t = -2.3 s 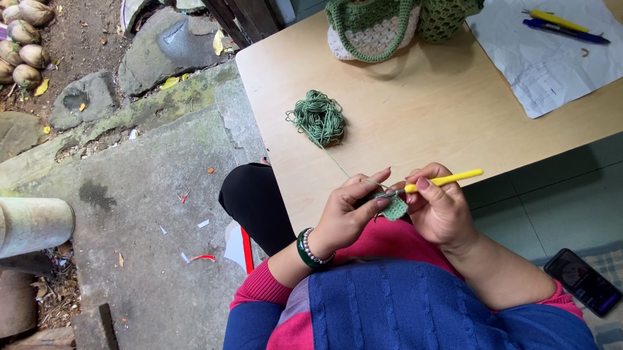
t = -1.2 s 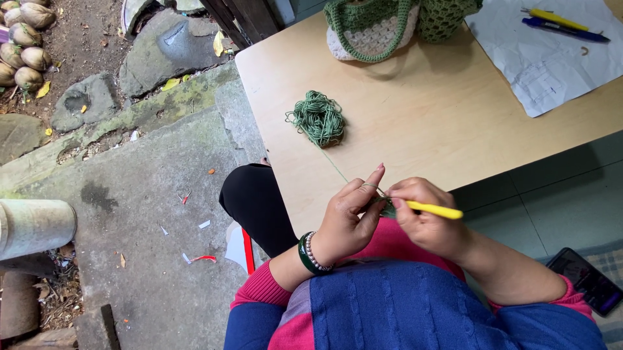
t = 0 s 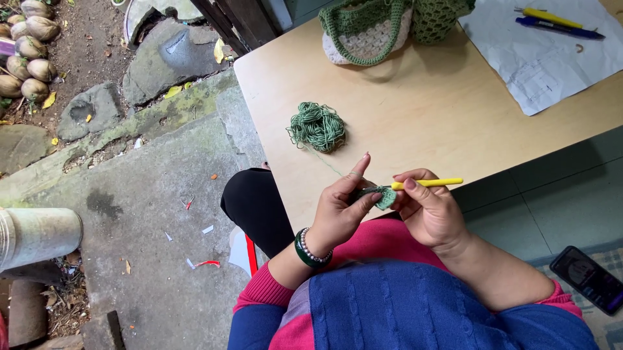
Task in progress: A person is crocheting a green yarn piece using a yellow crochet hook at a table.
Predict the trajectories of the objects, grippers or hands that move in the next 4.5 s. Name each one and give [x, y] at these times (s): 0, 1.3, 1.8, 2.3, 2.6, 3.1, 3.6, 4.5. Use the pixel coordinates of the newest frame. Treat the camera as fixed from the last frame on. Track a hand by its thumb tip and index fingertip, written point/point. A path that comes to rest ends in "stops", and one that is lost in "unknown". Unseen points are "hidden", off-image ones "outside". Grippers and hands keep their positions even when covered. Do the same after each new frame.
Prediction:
yellow crochet hook: [417, 184] [450, 194] [433, 178] [445, 201] [413, 216] [427, 225] [416, 181] [437, 199]
small green crochet piece: [384, 198] [379, 215] [387, 209] [382, 210] [376, 207] [375, 201] [384, 196] [373, 204]
left hand: [379, 195]/[368, 157] [376, 214]/[375, 170] [379, 206]/[377, 171] [373, 206]/[372, 170] [379, 205]/[374, 168] [368, 198]/[364, 163] [382, 196]/[370, 154] [373, 204]/[358, 157]
right hand: [408, 180]/[400, 179] [432, 201]/[424, 199] [420, 178]/[416, 181] [416, 197]/[414, 195] [383, 207]/[383, 200] [402, 224]/[397, 218] [409, 178]/[403, 179] [417, 205]/[412, 196]

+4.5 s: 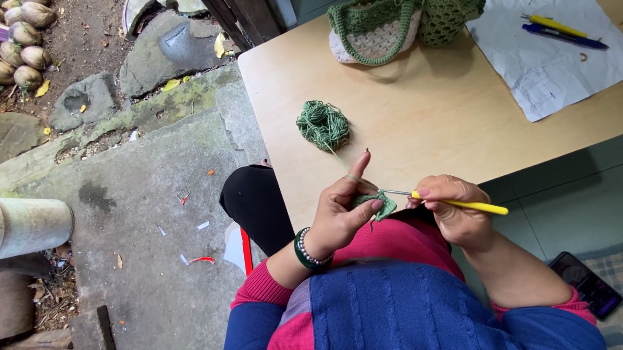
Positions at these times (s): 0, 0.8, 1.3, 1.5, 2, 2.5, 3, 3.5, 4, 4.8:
yellow crochet hook: [446, 200] [439, 178] [459, 200] [458, 208] [454, 211] [413, 239] [449, 212] [423, 185] [437, 195] [444, 200]
small green crochet piece: [380, 204] [398, 207] [392, 209] [390, 208] [390, 206] [383, 202] [387, 199] [385, 192] [386, 197] [396, 219]
left hand: [380, 204]/[366, 156] [389, 204]/[395, 181] [373, 201]/[375, 174] [371, 202]/[373, 175] [370, 201]/[376, 176] [375, 206]/[379, 165] [375, 194]/[378, 161] [385, 192]/[373, 150] [383, 199]/[363, 158] [386, 218]/[395, 184]
right hand: [425, 206]/[420, 197] [425, 177]/[421, 178] [438, 198]/[431, 196] [432, 205]/[427, 201] [422, 203]/[418, 199] [388, 232]/[389, 228] [424, 209]/[416, 206] [411, 183]/[405, 178] [420, 198]/[415, 188] [431, 203]/[420, 205]

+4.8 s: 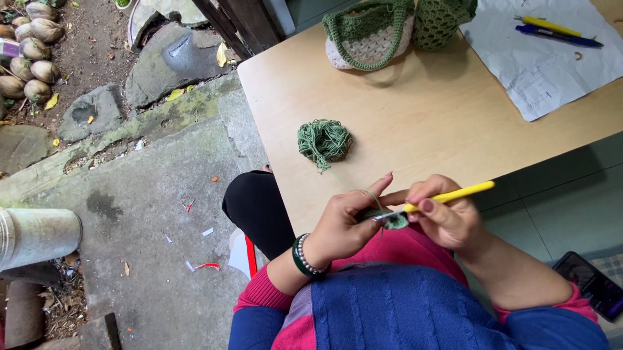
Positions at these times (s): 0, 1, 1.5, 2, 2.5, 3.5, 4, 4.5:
yellow crochet hook: [437, 199] [438, 168] [436, 164] [422, 162] [432, 170] [430, 170] [428, 177] [417, 198]
small green crochet piece: [391, 220] [385, 189] [367, 183] [371, 193] [362, 191] [361, 194] [366, 193] [366, 193]
left hand: [382, 219]/[389, 184] [369, 186]/[376, 178] [365, 185]/[360, 155] [366, 192]/[362, 161] [366, 191]/[358, 159] [364, 189]/[359, 158] [362, 191]/[359, 161] [367, 194]/[363, 167]
right hand: [425, 203]/[414, 205] [418, 165]/[415, 165] [417, 161]/[411, 163] [411, 163]/[403, 165] [409, 170]/[405, 170] [409, 168]/[405, 166] [402, 175]/[399, 175] [384, 189]/[384, 185]

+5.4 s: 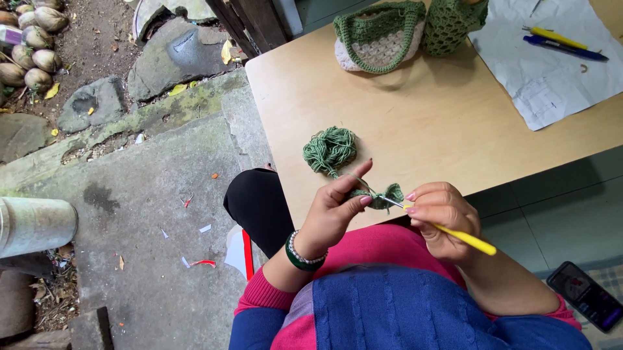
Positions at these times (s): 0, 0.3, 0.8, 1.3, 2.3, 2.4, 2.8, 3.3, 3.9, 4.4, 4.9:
yellow crochet hook: [440, 227] [440, 200] [423, 181] [426, 189] [465, 165] [456, 166] [428, 174] [411, 182] [437, 198] [459, 204] [433, 174]
small green crochet piece: [384, 197] [383, 195] [369, 190] [377, 197] [433, 201] [422, 193] [400, 196] [388, 169] [382, 196] [386, 222] [398, 208]
left hand: [370, 199]/[369, 166] [372, 193]/[372, 169] [366, 185]/[361, 157] [366, 192]/[346, 147] [402, 225]/[397, 183] [399, 220]/[397, 151] [394, 188]/[380, 143] [382, 176]/[360, 154] [380, 199]/[353, 146] [380, 216]/[382, 165] [388, 201]/[387, 165]
right hand: [410, 222]/[406, 215] [420, 197]/[416, 196] [414, 176]/[405, 176] [405, 187]/[401, 184] [441, 171]/[440, 172] [434, 166]/[433, 169] [418, 171]/[412, 168] [406, 175]/[400, 171] [421, 205]/[415, 194] [439, 212]/[431, 206] [421, 171]/[419, 171]

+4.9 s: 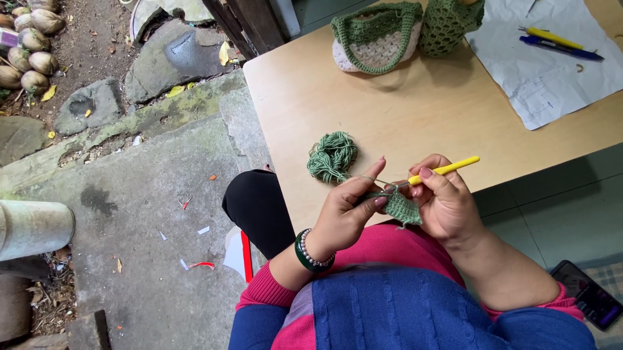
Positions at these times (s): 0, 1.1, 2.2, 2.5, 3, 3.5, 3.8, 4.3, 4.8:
yellow crochet hook: [434, 173] [408, 230] [420, 184] [409, 188] [454, 207] [464, 219] [443, 205] [446, 181] [445, 195]
small green crochet piece: [400, 207] [378, 201] [386, 191] [393, 172] [392, 211] [377, 236] [392, 216] stops
left hand: [390, 200]/[389, 164] [384, 199]/[375, 157] [386, 188]/[363, 147] [385, 182]/[363, 157] [383, 206]/[375, 158] [375, 224]/[393, 184] [396, 215]/[397, 171] [383, 207]/[390, 176] [382, 206]/[393, 177]
right hand: [423, 170]/[420, 170] [389, 208]/[390, 204] [411, 178]/[404, 174] [407, 184]/[397, 178] [429, 210]/[427, 200] [442, 228]/[431, 219] [422, 207]/[414, 206] [434, 178]/[430, 181] [417, 193]/[414, 189]

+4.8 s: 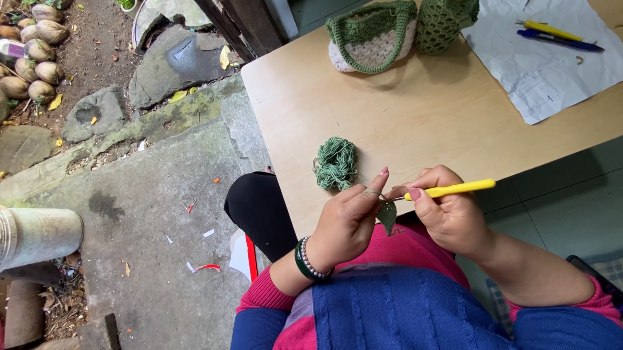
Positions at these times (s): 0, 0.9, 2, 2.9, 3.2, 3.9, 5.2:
yellow crochet hook: [440, 192] [443, 224] [417, 191] [450, 225] [441, 208] [411, 188] [434, 204]
small green crochet piece: [386, 215] [383, 205] [390, 175] [384, 229] [386, 202] [388, 175] [394, 220]
left hand: [377, 205]/[387, 175] [376, 202]/[382, 166] [382, 189]/[360, 153] [383, 222]/[387, 180] [398, 207]/[384, 163] [382, 188]/[356, 159] [398, 221]/[396, 172]
right hand: [412, 190]/[409, 187] [414, 224]/[408, 218] [410, 191]/[402, 181] [421, 228]/[416, 226] [418, 207]/[413, 201] [405, 185]/[401, 180] [416, 209]/[406, 208]

